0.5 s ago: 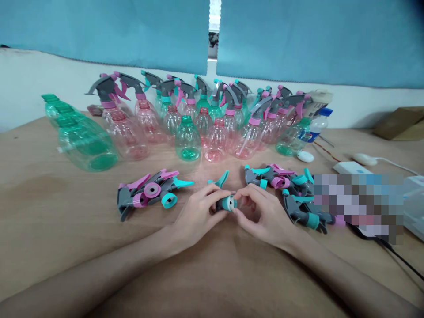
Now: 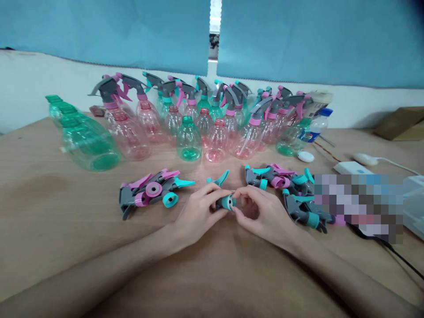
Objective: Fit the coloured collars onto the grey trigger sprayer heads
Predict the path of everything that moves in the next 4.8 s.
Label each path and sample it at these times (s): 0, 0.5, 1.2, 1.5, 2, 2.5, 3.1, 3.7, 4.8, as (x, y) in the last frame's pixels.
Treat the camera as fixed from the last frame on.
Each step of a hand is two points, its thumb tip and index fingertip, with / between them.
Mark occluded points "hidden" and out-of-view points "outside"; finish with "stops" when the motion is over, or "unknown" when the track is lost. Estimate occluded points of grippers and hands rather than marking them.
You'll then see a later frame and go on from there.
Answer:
grey sprayer head with teal collar: (222, 201) (222, 202) (225, 200) (224, 194) (222, 191) (221, 193) (174, 168) (163, 182) (156, 174)
grey sprayer head with teal collar: (254, 178) (254, 178) (254, 178) (254, 178) (254, 178) (254, 178) (254, 178) (254, 178) (234, 181)
small white washer disc: (231, 203) (230, 201) (229, 198) (229, 197) (226, 194) (226, 195) (180, 171) hidden (159, 175)
left hand: (228, 209)/(234, 199) (230, 210)/(235, 201) (234, 211)/(241, 201) (229, 203)/(239, 189) (228, 201)/(233, 189) (226, 204)/(231, 187) (181, 178)/(187, 158) (179, 195)/(184, 181) (237, 189)/(244, 180)
right hand: (237, 210)/(234, 201) (234, 207)/(233, 205) (236, 206)/(228, 204) (234, 204)/(231, 197) (226, 220)/(225, 200) (228, 213)/(227, 204) (233, 211)/(230, 203) (229, 210)/(229, 217) (252, 184)/(247, 188)

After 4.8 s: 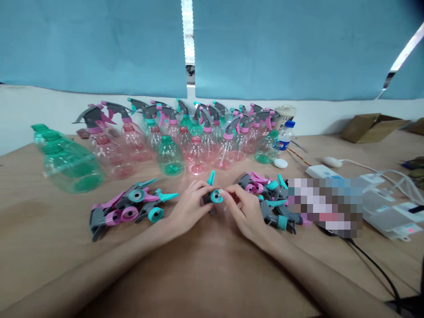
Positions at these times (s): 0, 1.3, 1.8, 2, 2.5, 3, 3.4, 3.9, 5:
grey sprayer head with teal collar: (213, 193) (206, 208) (208, 208) (209, 208) (210, 208) (212, 211) (209, 204) (207, 202) (210, 206)
small white washer disc: (217, 196) (208, 209) (209, 209) (210, 208) (211, 209) (213, 212) (210, 218) (223, 200) (212, 202)
left hand: (214, 201)/(221, 192) (209, 217)/(214, 201) (209, 215)/(217, 201) (209, 215)/(218, 202) (210, 216)/(217, 207) (209, 219)/(220, 209) (204, 215)/(216, 203) (209, 210)/(214, 201) (212, 215)/(216, 203)
right hand: (222, 195)/(220, 200) (210, 212)/(208, 209) (212, 211)/(210, 208) (211, 212)/(210, 208) (206, 221)/(211, 210) (208, 220)/(215, 213) (209, 221)/(216, 230) (222, 202)/(228, 211) (218, 202)/(215, 202)

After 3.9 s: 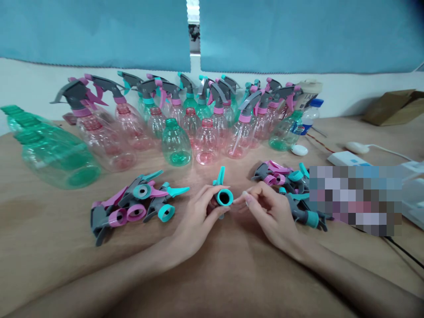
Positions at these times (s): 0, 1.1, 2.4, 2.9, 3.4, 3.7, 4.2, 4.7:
grey sprayer head with teal collar: (221, 194) (224, 199) (222, 201) (221, 203) (221, 205) (223, 204) (221, 196) (224, 201)
small white washer disc: (246, 195) (232, 198) (230, 204) (229, 206) (230, 207) (229, 204) (226, 199) (229, 205)
right hand: (245, 198)/(252, 208) (240, 197)/(236, 197) (237, 206)/(235, 202) (238, 209)/(234, 204) (235, 212)/(232, 207) (234, 210)/(231, 206) (237, 207)/(229, 208) (235, 203)/(229, 203)

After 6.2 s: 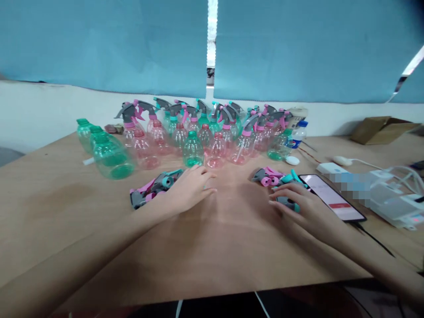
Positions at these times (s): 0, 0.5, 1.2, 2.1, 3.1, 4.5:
grey sprayer head with pink collar: (264, 177) (267, 174) (231, 195) (226, 192) (228, 193) (230, 195)
grey sprayer head with teal collar: (286, 202) (276, 187) (268, 186) stops
left hand: (214, 191)/(215, 180) (264, 185)/(272, 176) (237, 199)/(241, 187) (230, 195)/(236, 186) (232, 197)/(239, 186) (234, 198)/(240, 188)
right hand: (275, 203)/(271, 199) (268, 190)/(276, 172) (259, 186)/(260, 175) (237, 199)/(233, 190) (238, 201)/(233, 192) (238, 203)/(235, 192)

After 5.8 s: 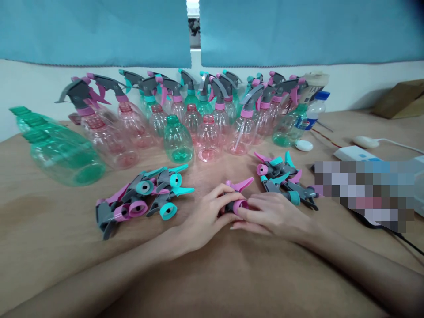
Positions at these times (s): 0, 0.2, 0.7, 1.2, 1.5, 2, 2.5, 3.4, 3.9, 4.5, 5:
grey sprayer head with pink collar: (234, 203) (236, 209) (235, 204) (233, 201) (233, 202) (236, 205) (236, 206) (229, 195) (232, 196) (236, 205) (234, 204)
small white washer disc: hidden hidden (242, 207) (239, 203) (240, 206) (243, 208) (248, 201) (256, 187) (254, 192) (244, 209) (243, 206)
left hand: (238, 215)/(249, 205) (244, 222)/(254, 209) (245, 219)/(249, 205) (243, 213)/(248, 202) (240, 213)/(249, 203) (239, 216)/(248, 209) (243, 218)/(249, 209) (239, 207)/(239, 196) (240, 209)/(241, 197) (244, 217)/(248, 202) (243, 217)/(248, 201)
right hand: (237, 225)/(241, 219) (241, 223)/(246, 216) (246, 214)/(245, 210) (245, 213)/(238, 203) (240, 218)/(238, 207) (240, 221)/(240, 211) (239, 224)/(246, 221) (252, 193)/(262, 189) (251, 194)/(238, 191) (245, 205)/(236, 183) (255, 212)/(248, 206)

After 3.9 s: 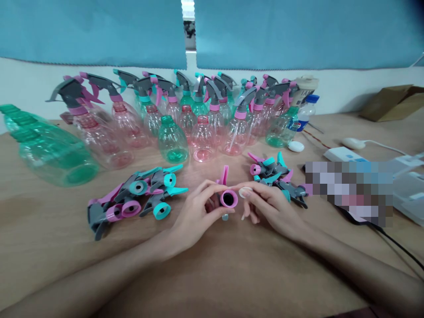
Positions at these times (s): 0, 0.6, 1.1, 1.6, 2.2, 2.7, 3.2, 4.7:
grey sprayer head with pink collar: (225, 196) (228, 205) (226, 203) (226, 206) (225, 207) (223, 203) (225, 202) (119, 207)
small white washer disc: (246, 192) (237, 208) (235, 205) (235, 208) (235, 210) (232, 203) (231, 203) (142, 194)
left hand: (232, 208)/(234, 197) (237, 216)/(241, 202) (235, 216)/(240, 200) (237, 218)/(238, 203) (236, 216)/(238, 209) (231, 211)/(236, 200) (230, 208)/(235, 196) (152, 210)/(150, 183)
right hand: (243, 193)/(230, 190) (237, 204)/(229, 183) (246, 211)/(240, 206) (244, 216)/(240, 210) (243, 216)/(237, 211) (237, 206)/(235, 204) (236, 211)/(228, 205) (235, 216)/(230, 217)

